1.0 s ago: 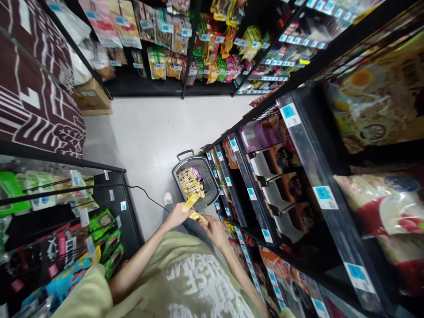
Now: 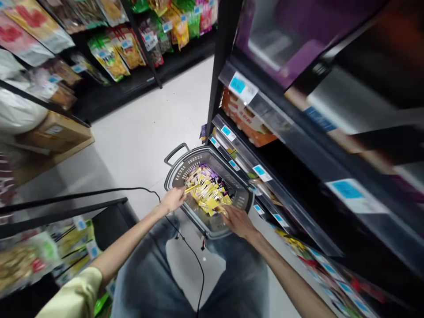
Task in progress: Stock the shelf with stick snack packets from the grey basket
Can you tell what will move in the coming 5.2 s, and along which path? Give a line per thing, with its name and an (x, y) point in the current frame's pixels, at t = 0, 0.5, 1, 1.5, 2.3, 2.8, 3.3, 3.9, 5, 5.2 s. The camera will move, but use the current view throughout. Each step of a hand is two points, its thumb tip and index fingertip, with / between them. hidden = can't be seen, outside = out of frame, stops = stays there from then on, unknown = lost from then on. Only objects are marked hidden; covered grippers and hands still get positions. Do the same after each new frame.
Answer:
yellow stick snack packet: (222, 210) (214, 184) (213, 151) (217, 141) hidden hidden hidden hidden hidden hidden
yellow stick snack packet: (188, 190) (181, 179) (196, 175) (210, 171) (221, 169) (220, 172) (221, 171) (223, 171) (218, 171) (219, 174)
left hand: (188, 195)/(188, 197) (196, 182)/(201, 178) (204, 183)/(207, 181) (210, 175)/(206, 176) (212, 178)/(214, 171) (213, 181)/(209, 179) (213, 182)/(212, 174) (211, 178)/(213, 173) (208, 177)/(207, 178) (207, 177)/(207, 177)
right hand: (224, 215)/(221, 209) (216, 187)/(217, 185) (214, 150)/(210, 144) (218, 146)/(220, 140) (227, 165)/(229, 164) (212, 181)/(215, 172) (212, 177)/(216, 170) (212, 177)/(216, 170) (209, 182)/(213, 175) (209, 182)/(211, 176)

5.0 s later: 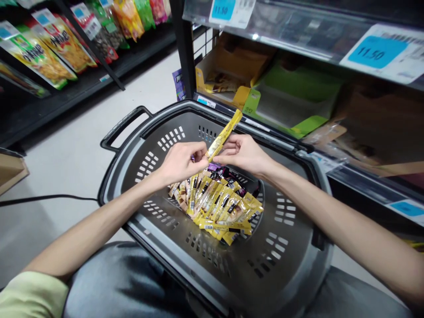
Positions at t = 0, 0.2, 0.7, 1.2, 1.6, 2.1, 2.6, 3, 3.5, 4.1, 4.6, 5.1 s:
yellow stick snack packet: (224, 135) (230, 140) (233, 133) (231, 139) (234, 142) (231, 142) (237, 138) (228, 133) (228, 139) (225, 143) (205, 165) (203, 160)
left hand: (205, 160)/(204, 163) (203, 159)/(204, 161) (204, 153)/(204, 144) (203, 154)/(203, 147) (202, 148)/(199, 146) (199, 143)/(202, 140) (206, 144)/(209, 151) (206, 149)/(206, 147) (209, 155)/(208, 148) (204, 155)/(201, 149) (187, 159)/(194, 158) (187, 164)/(190, 163)
right hand: (210, 165)/(215, 151) (210, 166)/(212, 154) (213, 153)/(218, 145) (211, 153)/(217, 146) (212, 149)/(217, 144) (215, 144)/(217, 143) (214, 144)/(218, 145) (214, 144)/(215, 142) (215, 148)/(215, 137) (211, 150)/(214, 146) (209, 164)/(214, 172) (203, 171)/(205, 166)

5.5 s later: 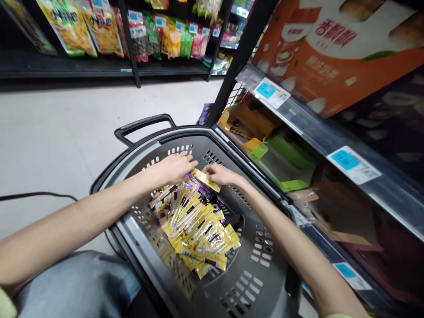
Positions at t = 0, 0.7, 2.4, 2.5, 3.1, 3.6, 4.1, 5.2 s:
yellow stick snack packet: (205, 180) (208, 152) (239, 130) (239, 128) hidden hidden hidden hidden
yellow stick snack packet: hidden hidden hidden hidden hidden hidden (217, 158) (205, 149)
left hand: (189, 176)/(194, 167) (194, 144)/(206, 143) (200, 155)/(205, 159) (199, 155)/(205, 158) (196, 146)/(203, 141) (199, 152)/(201, 148) (202, 184)/(210, 149) (201, 177)/(199, 155)
right hand: (210, 179)/(203, 179) (206, 160)/(205, 154) (235, 134)/(240, 132) (238, 126)/(243, 125) (205, 196)/(201, 197) (196, 182)/(198, 190) (227, 146)/(220, 161) (243, 141)/(235, 148)

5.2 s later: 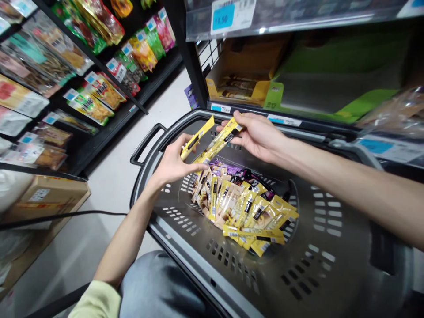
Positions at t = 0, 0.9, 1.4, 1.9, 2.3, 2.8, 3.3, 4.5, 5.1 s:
yellow stick snack packet: (220, 141) (222, 127) (219, 134) (214, 132) (210, 136) (210, 135) (215, 136) (213, 130) (210, 90)
yellow stick snack packet: (197, 138) (194, 137) (197, 154) (194, 152) (197, 150) (202, 151) (200, 154) (192, 138) (177, 131)
left hand: (208, 167)/(197, 147) (204, 157)/(199, 146) (207, 163)/(203, 166) (207, 167)/(198, 167) (208, 168)/(195, 168) (206, 168)/(202, 168) (206, 164)/(197, 170) (202, 159)/(192, 162) (177, 144)/(178, 133)
right hand: (232, 104)/(231, 116) (218, 131)/(224, 121) (209, 150)/(211, 140) (208, 162)/(208, 152) (208, 140)/(207, 151) (208, 143)/(209, 148) (211, 168)/(204, 153) (218, 151)/(202, 151) (212, 99)/(210, 102)

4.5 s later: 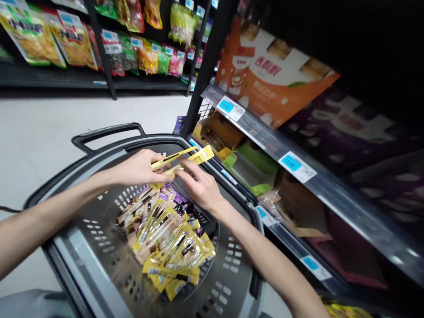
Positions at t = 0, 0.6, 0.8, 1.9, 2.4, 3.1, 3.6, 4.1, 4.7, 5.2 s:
yellow stick snack packet: (192, 162) (200, 133) (198, 129) (210, 140) hidden hidden hidden hidden hidden hidden
yellow stick snack packet: (172, 158) (163, 145) (164, 150) (172, 154) (177, 183) (182, 188) (179, 191) (177, 192) (177, 189) (177, 188)
left hand: (172, 179)/(160, 177) (157, 156)/(162, 147) (156, 157)/(162, 151) (158, 162)/(158, 164) (161, 185)/(158, 183) (167, 193)/(159, 188) (168, 198)/(172, 191) (164, 195)/(171, 194) (166, 191)/(174, 188) (167, 193)/(173, 187)
right hand: (188, 179)/(174, 173) (199, 140)/(195, 139) (197, 136)/(195, 134) (214, 138)/(217, 140) (184, 193)/(181, 187) (185, 198)/(185, 187) (183, 199)/(181, 189) (187, 198)/(183, 194) (189, 196)/(185, 191) (192, 194)/(188, 193)

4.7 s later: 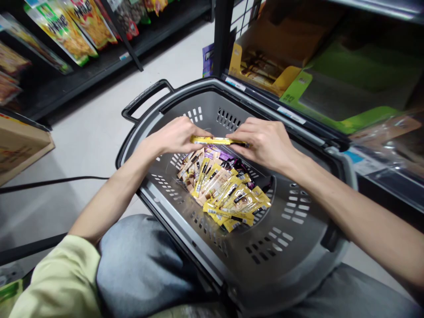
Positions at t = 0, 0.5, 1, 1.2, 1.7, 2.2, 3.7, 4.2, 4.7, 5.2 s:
left hand: (205, 144)/(213, 141) (206, 146)/(211, 141) (203, 147)/(207, 141) (201, 147)/(207, 139) (203, 145)/(207, 137) (213, 153)/(215, 142) (210, 140)/(204, 148) (212, 152)/(212, 135) (210, 141)/(222, 131) (211, 144)/(223, 132)
right hand: (230, 145)/(226, 142) (234, 143)/(229, 143) (238, 142)/(231, 142) (238, 141)/(232, 141) (236, 143)/(233, 140) (231, 145)/(234, 142) (230, 146)/(226, 145) (229, 141)/(230, 144) (228, 148)/(231, 151) (228, 150)/(234, 155)

